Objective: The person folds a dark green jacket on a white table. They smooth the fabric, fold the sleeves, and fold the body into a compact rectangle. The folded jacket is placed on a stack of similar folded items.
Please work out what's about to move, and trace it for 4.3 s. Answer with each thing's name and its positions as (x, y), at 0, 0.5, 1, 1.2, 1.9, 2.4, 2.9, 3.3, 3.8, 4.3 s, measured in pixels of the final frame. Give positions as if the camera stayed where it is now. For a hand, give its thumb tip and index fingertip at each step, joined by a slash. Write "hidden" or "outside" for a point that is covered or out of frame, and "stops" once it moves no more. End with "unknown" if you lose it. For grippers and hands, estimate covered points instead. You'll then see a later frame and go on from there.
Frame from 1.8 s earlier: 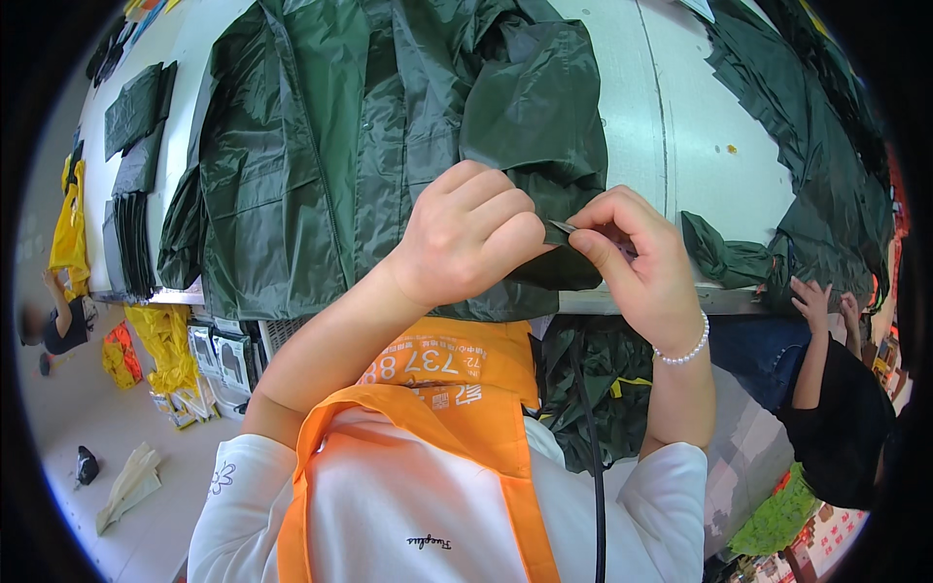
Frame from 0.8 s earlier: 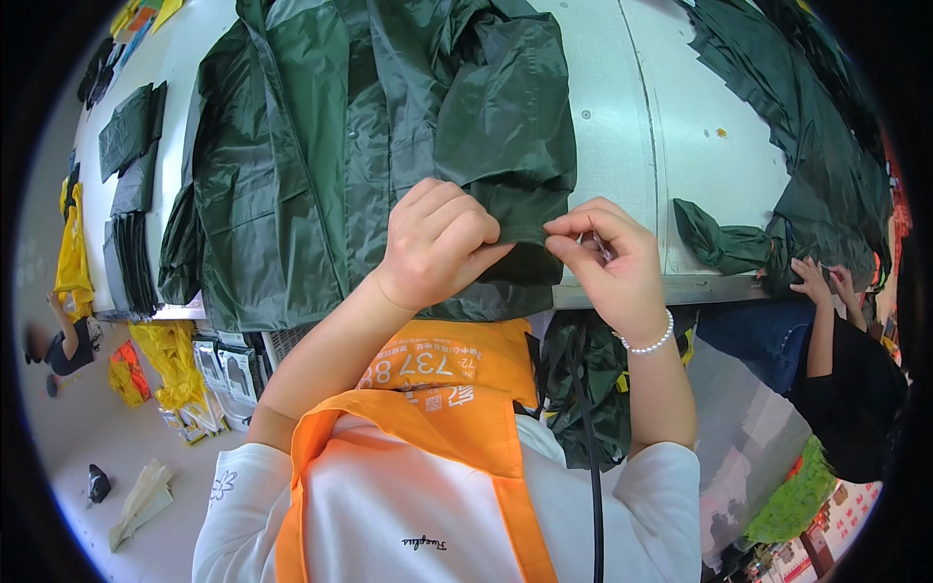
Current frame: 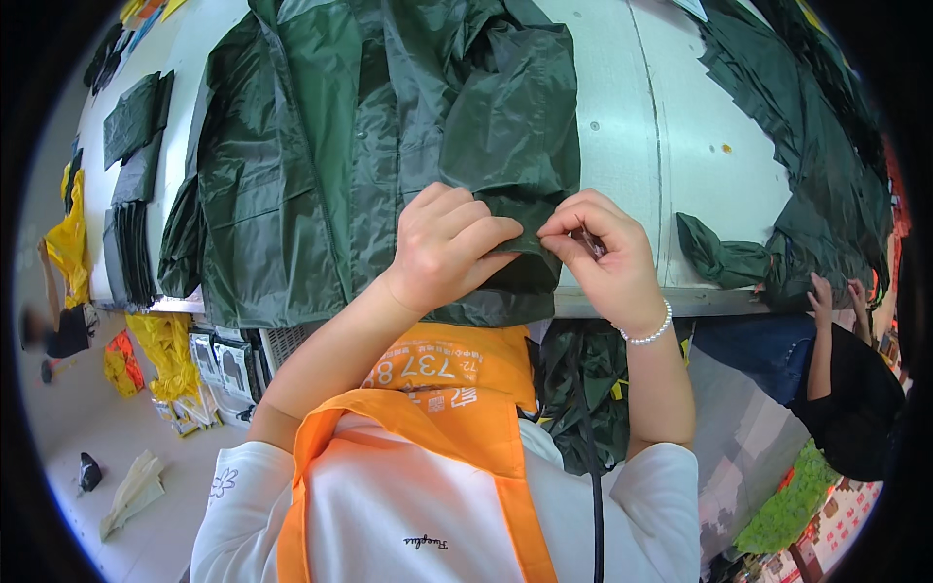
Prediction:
dark green jacket: (379, 160) (377, 160) (366, 165) (366, 165) (328, 157) (287, 182) (340, 184) (341, 191) stops
small thread snips: (589, 240) hidden hidden hidden (683, 124) stops
left hand: (507, 254)/(509, 232) (504, 259)/(511, 233) (311, 300)/(310, 305) (294, 316)/(305, 321) (227, 302)/(230, 288) (229, 280)/(251, 298) (328, 273)/(345, 281) (331, 272)/(349, 278) (334, 270)/(351, 268) (315, 278)/(334, 285)
right hand: (554, 242)/(557, 231) (603, 276)/(611, 277) (670, 134)/(680, 125) (682, 97)/(695, 89) (446, 221)/(458, 215) (286, 252)/(299, 258) (363, 286)/(376, 289) (336, 318)/(345, 317) (350, 316)/(351, 319) (349, 315)/(347, 315)

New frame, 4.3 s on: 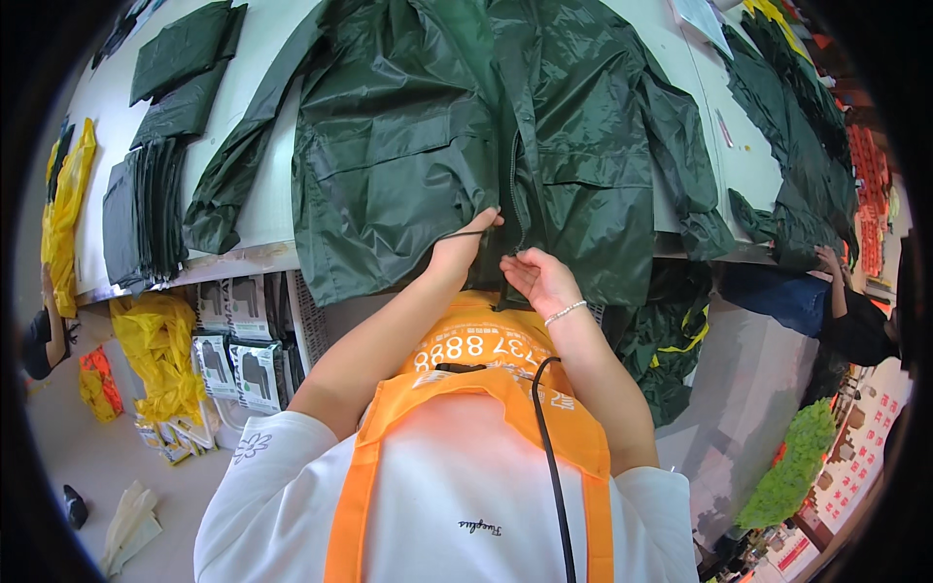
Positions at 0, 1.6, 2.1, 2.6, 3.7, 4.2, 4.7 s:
dark green jacket: (488, 143) (484, 148) (484, 155) (481, 150) (483, 173) (479, 161) (483, 137)
left hand: (494, 210)/(500, 224) (487, 238)/(488, 249) (488, 261)/(480, 264) (497, 294)/(490, 300) (498, 313)/(495, 319) (491, 344)/(490, 344) (514, 163)/(484, 120)
right hand: (521, 253)/(515, 255) (500, 253)/(495, 253) (499, 256)/(498, 259) (503, 280)/(507, 276) (501, 256)/(507, 259) (486, 96)/(500, 88) (522, 77)/(524, 77)

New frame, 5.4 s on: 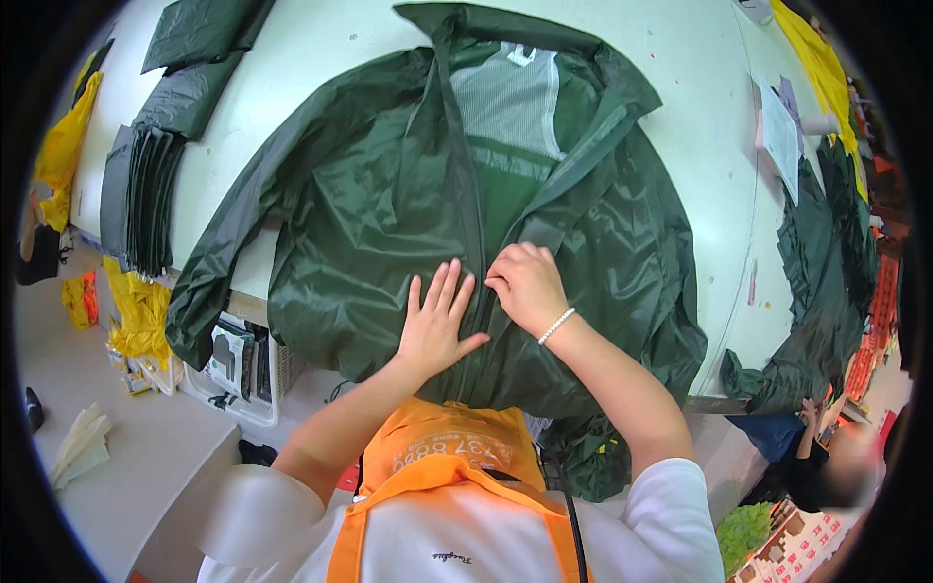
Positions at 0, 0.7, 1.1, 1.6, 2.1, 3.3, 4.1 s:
dark green jacket: (481, 233) (481, 231) (483, 211) (468, 200) (486, 193) (526, 213) (494, 203)
small thread snips: (752, 284) (752, 284) (752, 284) (752, 284) (752, 284) (752, 284) (645, 208)
left hand: (485, 340)/(467, 277) (453, 230)/(435, 202) (494, 115)/(455, 123) (487, 101)/(477, 121) (491, 113)/(471, 99) (585, 167)/(586, 134) (585, 166)/(575, 165)
right hand: (492, 280)/(495, 281) (528, 163)/(553, 152) (506, 119)/(507, 118) (480, 122)/(487, 124) (508, 145)/(506, 133) (732, 256)/(742, 257) (627, 216)/(638, 204)

